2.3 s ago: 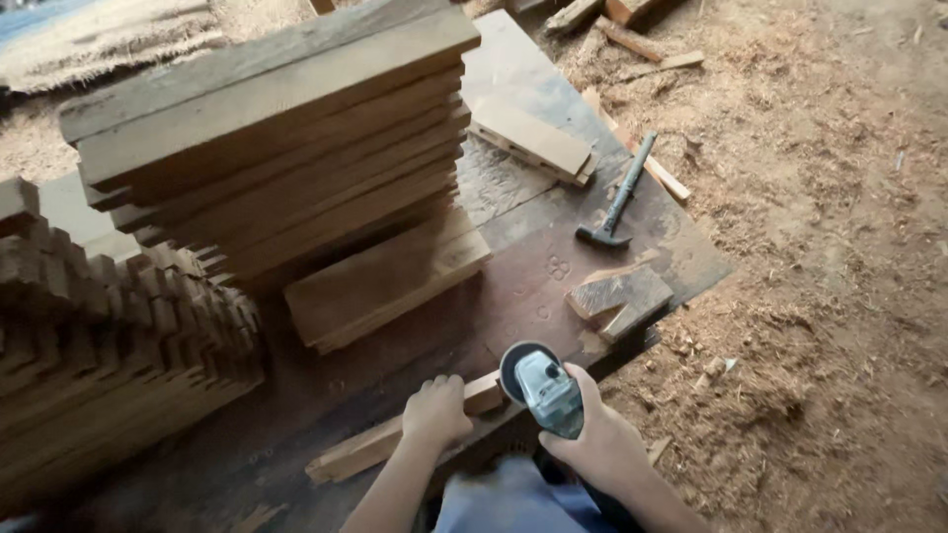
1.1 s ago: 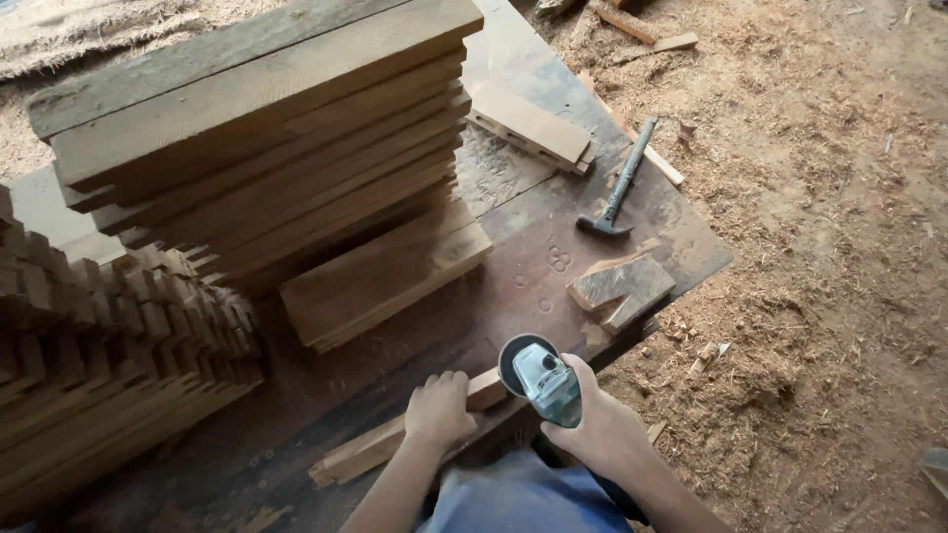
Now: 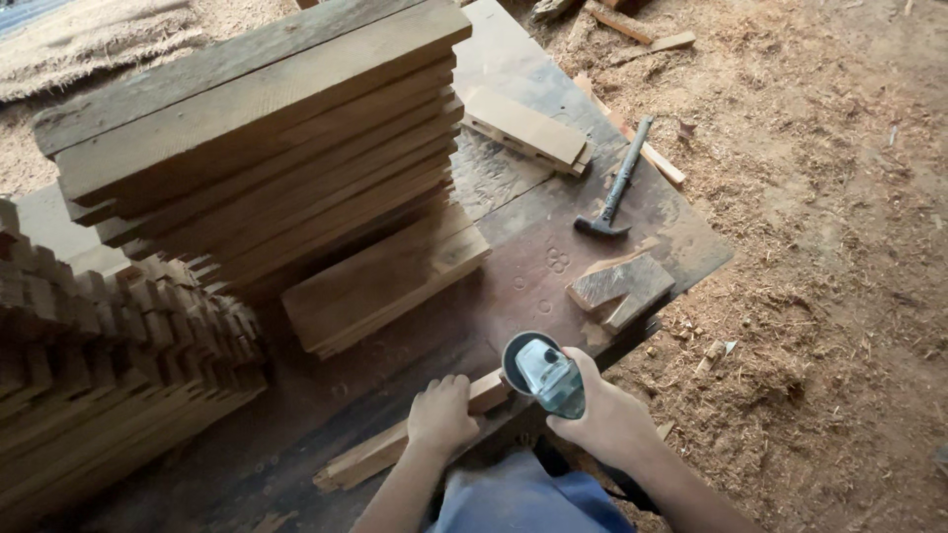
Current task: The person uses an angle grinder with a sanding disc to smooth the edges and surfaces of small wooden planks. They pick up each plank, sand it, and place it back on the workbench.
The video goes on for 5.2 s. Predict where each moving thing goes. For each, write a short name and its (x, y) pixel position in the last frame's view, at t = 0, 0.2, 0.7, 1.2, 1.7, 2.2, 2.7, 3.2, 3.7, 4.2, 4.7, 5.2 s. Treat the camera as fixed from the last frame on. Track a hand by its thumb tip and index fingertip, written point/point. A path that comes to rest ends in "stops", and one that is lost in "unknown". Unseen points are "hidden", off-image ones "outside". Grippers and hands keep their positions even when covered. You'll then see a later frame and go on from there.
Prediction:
angle grinder with sanding disc: (557, 385) (571, 382) (557, 385) (571, 395) (557, 404) (558, 403) (558, 403) (562, 405) (563, 402) (559, 397) (594, 394) (626, 391)
small wooden plank: (412, 431) (415, 429) (413, 430) (421, 448) (421, 452) (422, 450) (422, 451) (422, 450) (422, 451) (417, 450) (424, 453) outside
left hand: (468, 419)/(463, 397) (470, 418)/(463, 394) (474, 417)/(464, 394) (470, 425)/(465, 384) (471, 425)/(467, 385) (472, 423)/(468, 385) (472, 423)/(468, 385) (472, 423)/(469, 386) (471, 423)/(469, 387) (467, 424)/(464, 388) (452, 465)/(453, 452) outside
right hand: (553, 424)/(571, 349) (556, 420)/(585, 346) (552, 425)/(574, 351) (566, 440)/(584, 353) (557, 444)/(566, 361) (559, 442)/(564, 358) (562, 444)/(565, 361) (566, 445)/(569, 363) (562, 443)/(572, 364) (559, 437)/(569, 359) (450, 411)/(451, 344) (446, 388)/(465, 332)

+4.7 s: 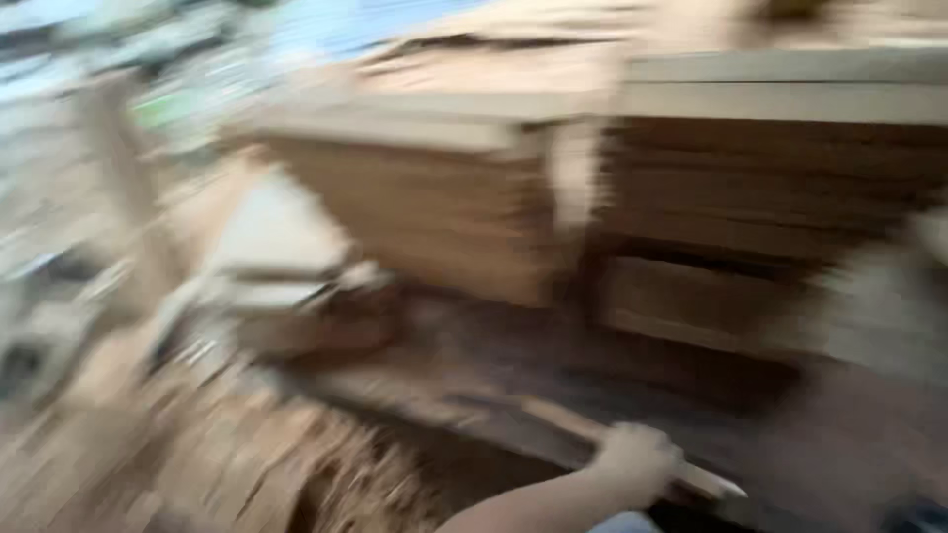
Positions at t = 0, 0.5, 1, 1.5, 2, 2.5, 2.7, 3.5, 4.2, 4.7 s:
angle grinder with sanding disc: outside outside outside outside outside (883, 512) (871, 496) (678, 440) (640, 433) (641, 438)
small wooden plank: (630, 446) (329, 301) hidden hidden hidden hidden hidden hidden hidden hidden
small wooden plank with a knot: (696, 317) (696, 317) (696, 317) (718, 323) (724, 431) (704, 440) (698, 436) (704, 434) (698, 433) (711, 436)
left hand: (651, 476)/(654, 468) (355, 308)/(361, 298) (518, 306)/(510, 269) (620, 334)/(630, 305) (644, 454)/(647, 456) (613, 452)/(618, 405) (593, 395)/(601, 396) (561, 379)/(618, 407) (562, 378)/(617, 405) (563, 376)/(624, 409)
right hand: (693, 432)/(730, 380) (697, 411)/(747, 381) outside outside outside outside/(916, 487) (842, 521)/(902, 467) (654, 471)/(714, 420) (619, 465)/(678, 413) (619, 468)/(676, 416)

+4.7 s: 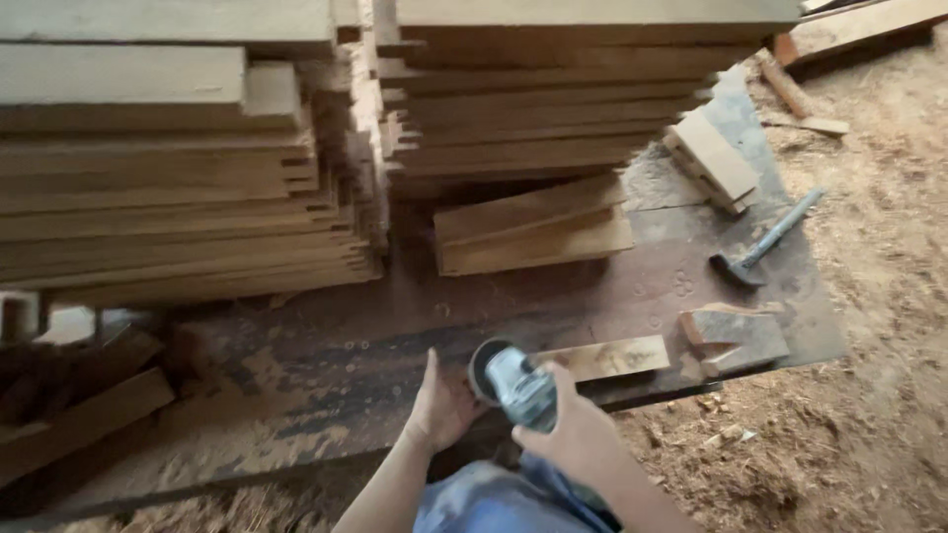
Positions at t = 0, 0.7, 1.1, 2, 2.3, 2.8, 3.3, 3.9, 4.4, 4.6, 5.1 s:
angle grinder with sanding disc: (527, 395) (631, 391) (599, 388) (690, 380) (670, 386) (672, 382) (599, 392) (556, 400) (616, 392) (638, 392) (592, 384)
small wooden plank with a knot: (573, 366) (576, 370) (586, 367) (557, 373) (556, 375) (548, 379) (595, 366) stops
left hand: (426, 352)/(492, 364) (437, 357)/(493, 365) (445, 355)/(497, 366) (478, 380)/(476, 369) (474, 379)/(471, 376) (468, 381)/(459, 370) (443, 346)/(499, 358) (440, 346)/(503, 357) (445, 347)/(502, 358) (447, 346)/(504, 358) (438, 350)/(499, 359)
right hand: (517, 434)/(550, 362) (621, 423)/(659, 375) (589, 425)/(634, 380) (672, 405)/(717, 374) (657, 416)/(696, 384) (656, 407)/(699, 382) (587, 425)/(627, 378) (553, 438)/(585, 381) (606, 426)/(638, 374) (627, 426)/(663, 383) (584, 422)/(629, 372)

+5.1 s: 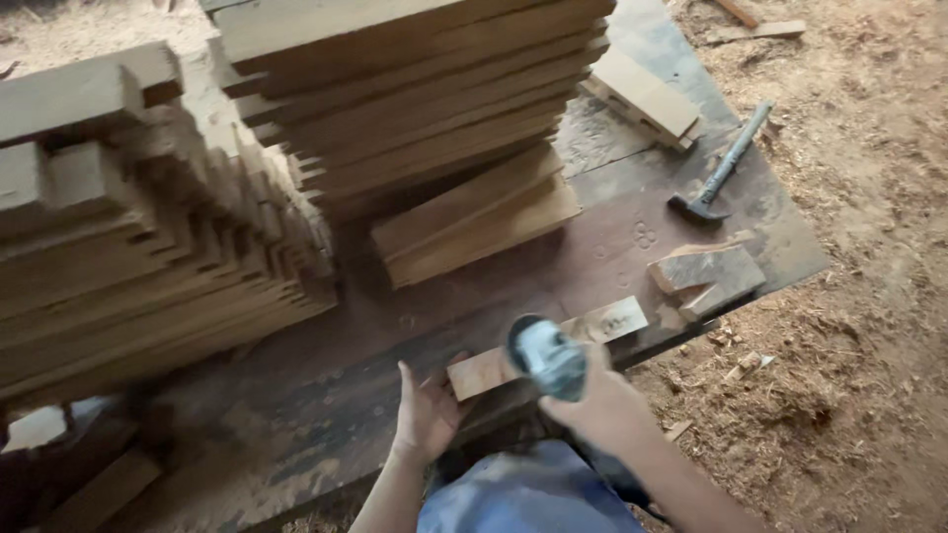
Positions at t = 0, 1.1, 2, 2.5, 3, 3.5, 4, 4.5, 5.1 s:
angle grinder with sanding disc: (554, 364) (627, 353) (730, 397) (728, 407) (759, 415) (779, 424) (766, 422) (770, 422) (740, 425)
small wooden plank with a knot: (548, 348) (550, 351) (553, 372) (548, 363) (572, 362) (652, 341) (646, 333) (640, 331) (544, 348)
left hand: (397, 364)/(465, 357) (408, 358)/(471, 361) (465, 414)/(443, 360) (464, 399)/(457, 367) (555, 434)/(535, 413) (648, 388)/(634, 378) (636, 379)/(630, 371) (622, 368)/(616, 361) (486, 414)/(477, 380)
right hand: (550, 406)/(592, 343) (615, 388)/(658, 340) (705, 423)/(740, 402) (701, 433)/(738, 405) (729, 438)/(762, 421) (747, 442)/(781, 427) (737, 442)/(777, 427) (738, 442)/(778, 417) (716, 449)/(759, 408)

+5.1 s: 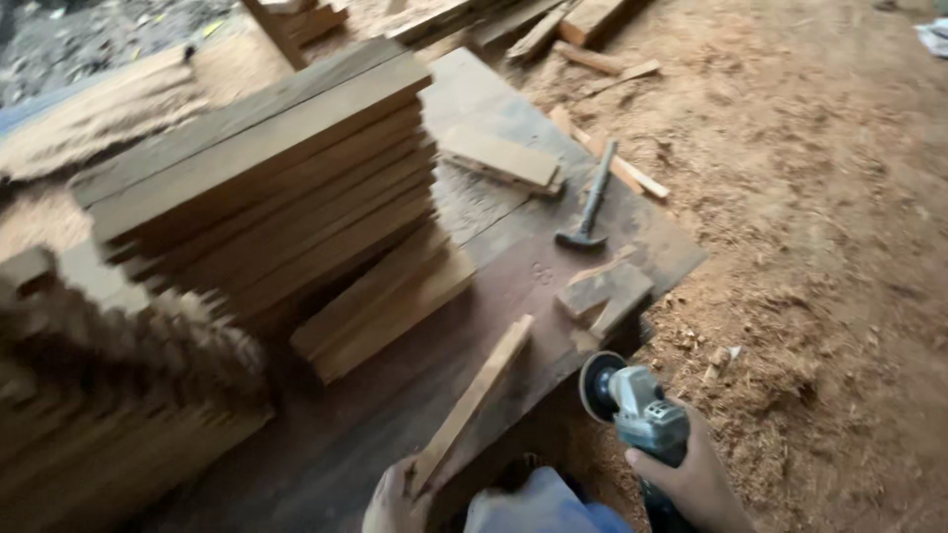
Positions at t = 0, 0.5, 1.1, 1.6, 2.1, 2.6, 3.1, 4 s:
angle grinder with sanding disc: (649, 420) (535, 363) (420, 446) (451, 428) (523, 380) (561, 357) (539, 363) (524, 377)
left hand: (431, 483)/(416, 452) (407, 462)/(395, 436) (407, 473)/(398, 431) (413, 463)/(406, 424) (412, 460)/(407, 419) (413, 456)/(407, 418) (417, 460)/(418, 415) (422, 454)/(418, 414)
right hand: (631, 451)/(665, 399) (530, 400)/(552, 333) (419, 488)/(430, 403) (451, 472)/(469, 393) (515, 415)/(540, 352) (545, 392)/(579, 336) (522, 396)/(556, 339) (519, 414)/(546, 354)

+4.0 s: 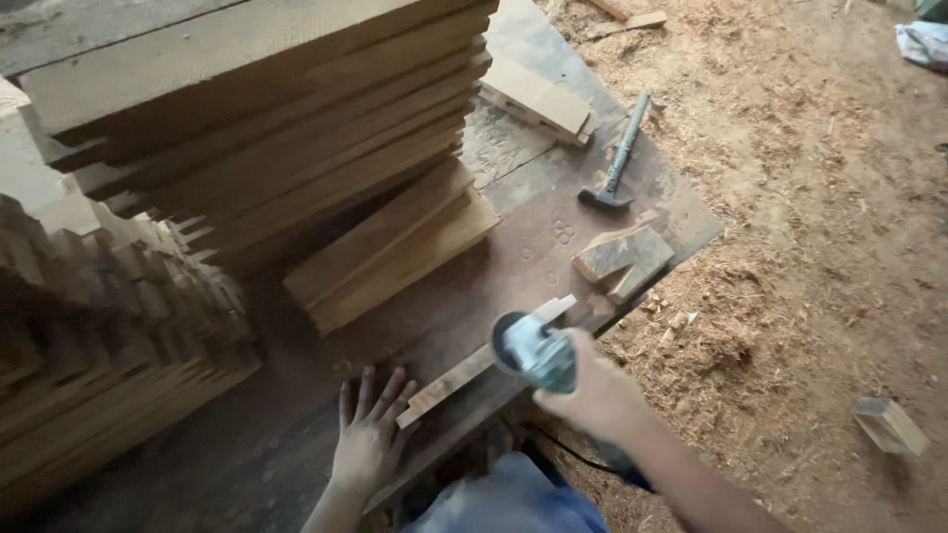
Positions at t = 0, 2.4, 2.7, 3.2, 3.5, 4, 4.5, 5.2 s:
angle grinder with sanding disc: (545, 358) (587, 393) (496, 410) (503, 410) (594, 338) (633, 359) (630, 389) (589, 385)
small wooden plank with a knot: (486, 360) (453, 361) (464, 383) (437, 409) (449, 401) (446, 377) (438, 427) (443, 427)
left hand: (413, 423)/(412, 381) (423, 424)/(407, 379) (406, 440)/(393, 411) (383, 459)/(364, 424) (380, 457)/(365, 425) (387, 412)/(374, 382) (473, 410)/(475, 382) (482, 402)/(482, 364)
right hand: (540, 398)/(569, 335) (623, 435)/(662, 359) (503, 464)/(504, 364) (515, 460)/(510, 370) (589, 373)/(608, 312) (623, 389)/(633, 350) (619, 421)/(645, 362) (587, 423)/(601, 345)

